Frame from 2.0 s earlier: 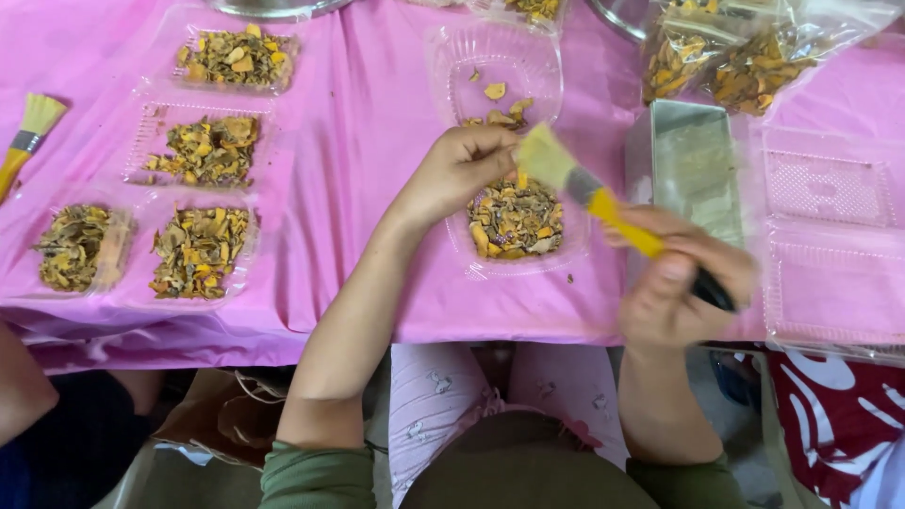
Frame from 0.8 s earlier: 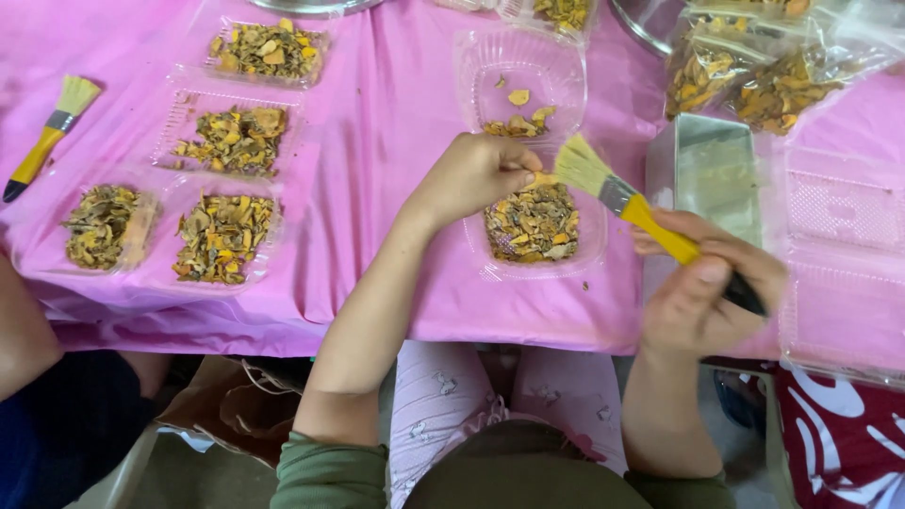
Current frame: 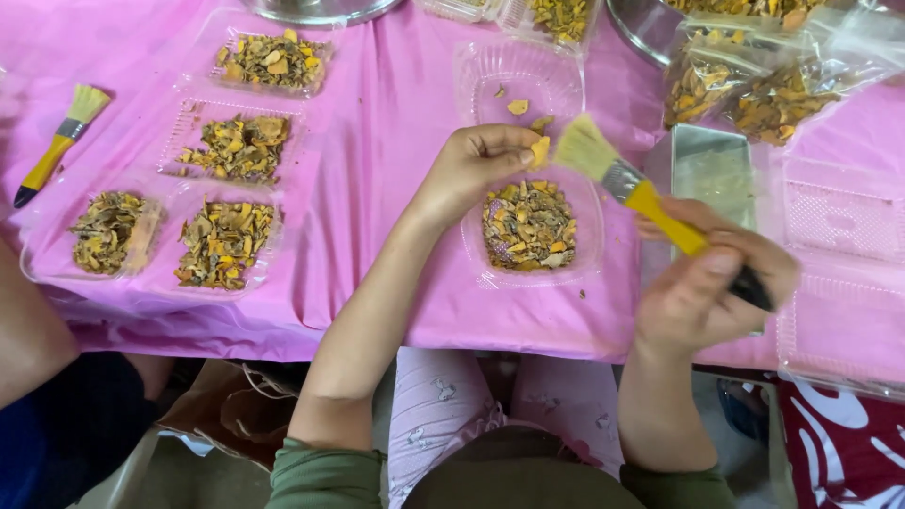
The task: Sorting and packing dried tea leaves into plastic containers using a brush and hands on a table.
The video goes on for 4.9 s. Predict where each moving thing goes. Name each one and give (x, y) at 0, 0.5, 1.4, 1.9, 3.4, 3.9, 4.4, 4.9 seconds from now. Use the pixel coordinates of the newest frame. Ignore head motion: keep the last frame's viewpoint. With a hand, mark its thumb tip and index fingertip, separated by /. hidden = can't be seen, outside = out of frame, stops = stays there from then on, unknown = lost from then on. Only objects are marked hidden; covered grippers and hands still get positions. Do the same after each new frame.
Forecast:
yellow brush with black handle tip: (658, 211) (673, 259) (605, 231) (653, 257) (615, 265) (678, 270) (611, 257) (588, 249)
dried yellow leaf piece: hidden hidden hidden hidden hidden hidden (541, 189) (536, 153)
left hand: (533, 163)/(542, 144) (522, 145)/(538, 139) (537, 194)/(556, 184) (499, 136)/(504, 121) (531, 172)/(538, 183) (531, 231)/(516, 222) (546, 181)/(559, 178) (529, 155)/(542, 148)
right hand: (698, 249)/(700, 234) (736, 271)/(736, 263) (684, 272)/(678, 264) (708, 283)/(702, 268) (676, 265)/(664, 262) (747, 294)/(740, 282) (653, 256)/(650, 259) (638, 261)/(631, 250)

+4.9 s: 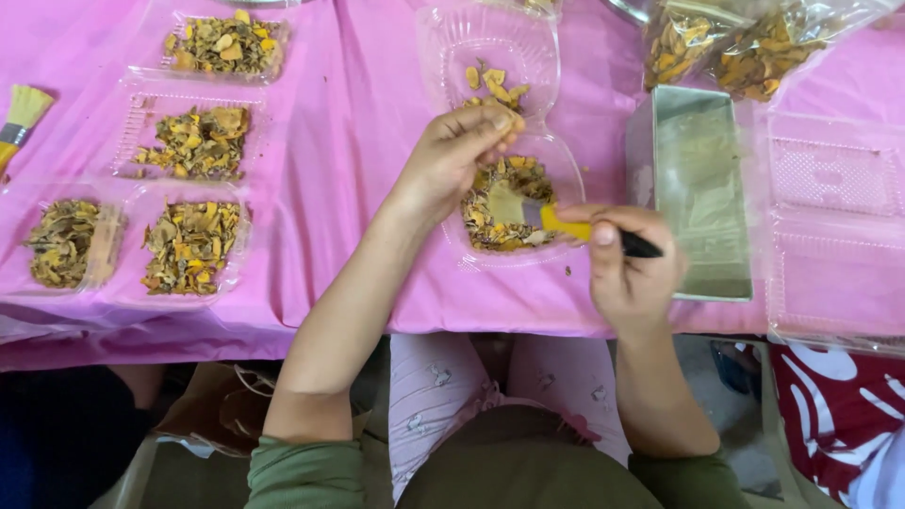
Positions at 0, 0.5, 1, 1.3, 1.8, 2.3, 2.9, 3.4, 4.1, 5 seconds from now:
yellow brush with black handle tip: (568, 223) (648, 231) (675, 229) (604, 238) (626, 236) (662, 236) (667, 201) (595, 211) (624, 217) (663, 230)
dried yellow leaf piece: hidden hidden hidden hidden hidden hidden (504, 166) (507, 154) (522, 179) hidden
left hand: (503, 128)/(517, 119) (497, 123)/(506, 113) (492, 194)/(485, 207) (512, 169)/(520, 170) (467, 89)/(481, 60) (485, 190)/(470, 189) (492, 157)/(477, 176) (496, 144)/(494, 157) (519, 177)/(539, 155) (511, 151)/(508, 145)
right hand: (621, 233)/(613, 221) (714, 249)/(712, 237) (747, 249)/(742, 238) (647, 240)/(640, 239) (683, 255)/(678, 242) (725, 247)/(726, 242) (718, 237)/(704, 219) (635, 213)/(621, 216) (676, 224)/(670, 211) (727, 240)/(725, 236)

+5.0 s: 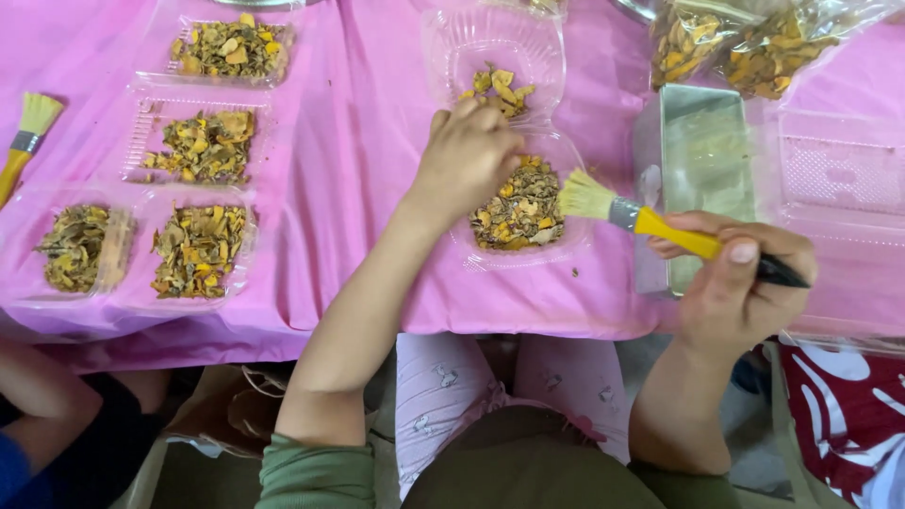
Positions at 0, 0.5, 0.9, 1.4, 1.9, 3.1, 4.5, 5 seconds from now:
yellow brush with black handle tip: (670, 230) (690, 239) (660, 222) (599, 196) (630, 208) (597, 223) (585, 208) (656, 236)
dried yellow leaf piece: hidden hidden (526, 161) (507, 141) (479, 74) hidden hidden hidden
left hand: (514, 152)/(511, 146) (481, 178)/(487, 184) (513, 155)/(524, 158) (513, 141)/(524, 146) (474, 92)/(493, 83) (522, 168)/(532, 157) (517, 158)/(520, 162) (516, 189)/(494, 186)
right hand: (737, 241)/(734, 236) (768, 250)/(760, 245) (734, 237)/(727, 224) (665, 233)/(630, 204) (682, 222)/(677, 202) (665, 239)/(651, 229) (646, 238)/(637, 222) (714, 254)/(708, 238)

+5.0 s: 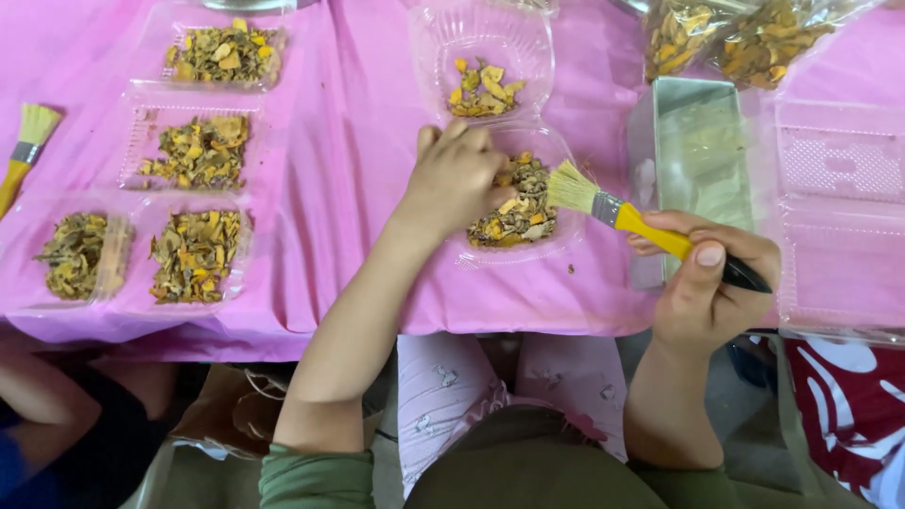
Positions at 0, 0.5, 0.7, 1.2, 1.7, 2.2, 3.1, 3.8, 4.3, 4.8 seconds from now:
yellow brush with black handle tip: (648, 229) (594, 227) (622, 212) (646, 223) (660, 238) (662, 231) (629, 232) (661, 236) (613, 204) (600, 232)
dried yellow leaf piece: hidden hidden hidden hidden hidden hidden hidden hidden (512, 157) (502, 103)
left hand: (510, 183)/(488, 181) (507, 163)/(508, 179) (513, 165)/(491, 181) (495, 122)/(495, 140) (508, 202)/(485, 205) (505, 200)/(493, 213) (468, 96)/(481, 73) (504, 175)/(489, 180) (514, 159)/(529, 146) (493, 111)/(505, 105)
right hand: (706, 246)/(700, 230) (648, 226)/(636, 230) (669, 240)/(660, 223) (706, 248)/(692, 237) (732, 268)/(727, 255) (735, 255)/(730, 240) (682, 246)/(680, 238) (720, 244)/(717, 238) (661, 248)/(660, 230) (646, 247)/(640, 237)

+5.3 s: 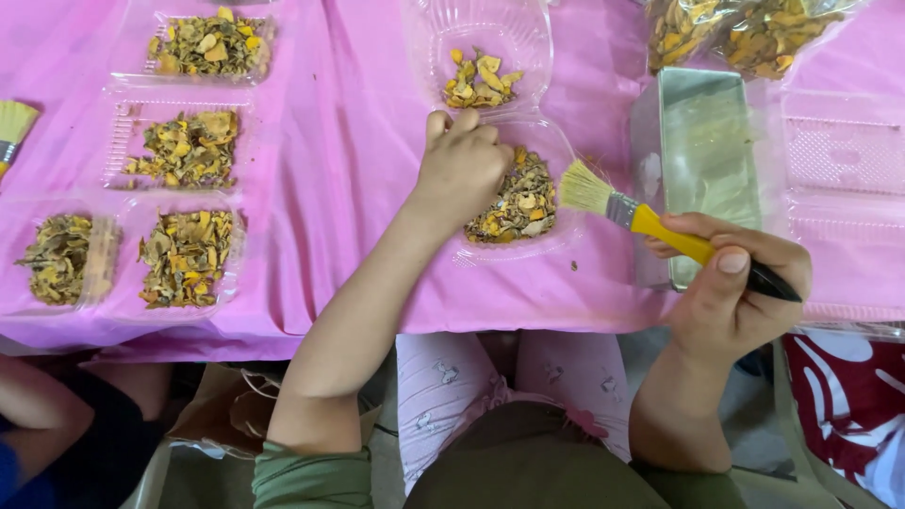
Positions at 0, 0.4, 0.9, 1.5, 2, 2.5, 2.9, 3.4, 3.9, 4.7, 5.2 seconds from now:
yellow brush with black handle tip: (667, 233) (612, 213) (575, 223) (673, 226) (615, 220) (581, 232) (600, 225) (598, 216) (619, 226) (702, 244) (689, 251)
dried yellow leaf piece: hidden (514, 142) (498, 124) hidden hidden hidden hidden hidden hidden hidden hidden
dried yellow leaf piece: hidden hidden hidden hidden (513, 155) (511, 149) (507, 151) (486, 104) (466, 60) hidden hidden
left hand: (486, 165)/(486, 177) (510, 141)/(522, 135) (499, 121)/(506, 118) (486, 235)/(472, 233) (503, 158)/(509, 160) (509, 152)/(521, 149) (503, 155)/(510, 153) (507, 164)/(518, 159) (463, 69)/(471, 63) (500, 165)/(503, 163) (506, 173)/(514, 172)
right hand: (736, 252)/(726, 239) (669, 224)/(657, 219) (633, 220)/(623, 209) (754, 246)/(747, 235) (666, 236)/(661, 220) (651, 223)/(640, 221) (642, 232)/(633, 221) (681, 239)/(673, 224) (664, 238)/(653, 229) (782, 267)/(771, 256) (761, 267)/(750, 254)

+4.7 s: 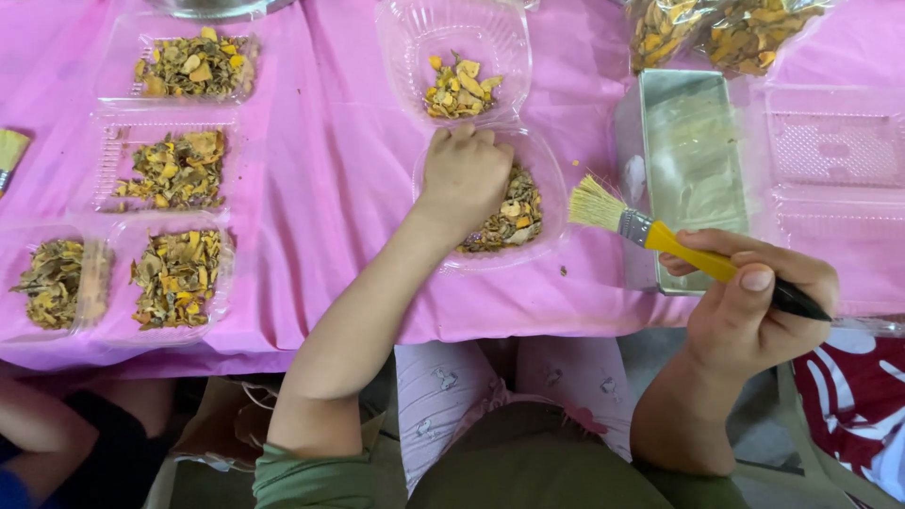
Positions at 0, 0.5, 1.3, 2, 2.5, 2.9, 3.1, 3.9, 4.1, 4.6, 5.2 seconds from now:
yellow brush with black handle tip: (683, 247) (671, 255) (600, 198) (630, 223) (639, 241) (573, 232) (556, 217) (575, 203) (570, 235) (620, 242) (581, 212)
dried yellow leaf piece: hidden hidden (483, 130) (432, 47) stops
dried yellow leaf piece: hidden hidden hidden hidden hidden (489, 145) (484, 141) (467, 129) (462, 87) hidden hidden
left hand: (487, 171)/(491, 169) (493, 179)/(501, 178) (486, 144)/(494, 139) (464, 114)/(463, 105) (460, 192)/(459, 200) (486, 155)/(497, 151) (487, 156)/(504, 151) (463, 138)/(480, 124) (458, 99)/(467, 99) (436, 215)/(441, 222) (491, 159)/(504, 125)
right hand: (762, 270)/(753, 257) (740, 270)/(732, 255) (640, 218)/(634, 200) (685, 229)/(684, 220) (704, 252)/(696, 237) (617, 224)/(613, 222) (620, 232)/(612, 216) (633, 251)/(629, 233) (614, 245)/(608, 232) (680, 250)/(681, 235) (648, 236)/(644, 227)

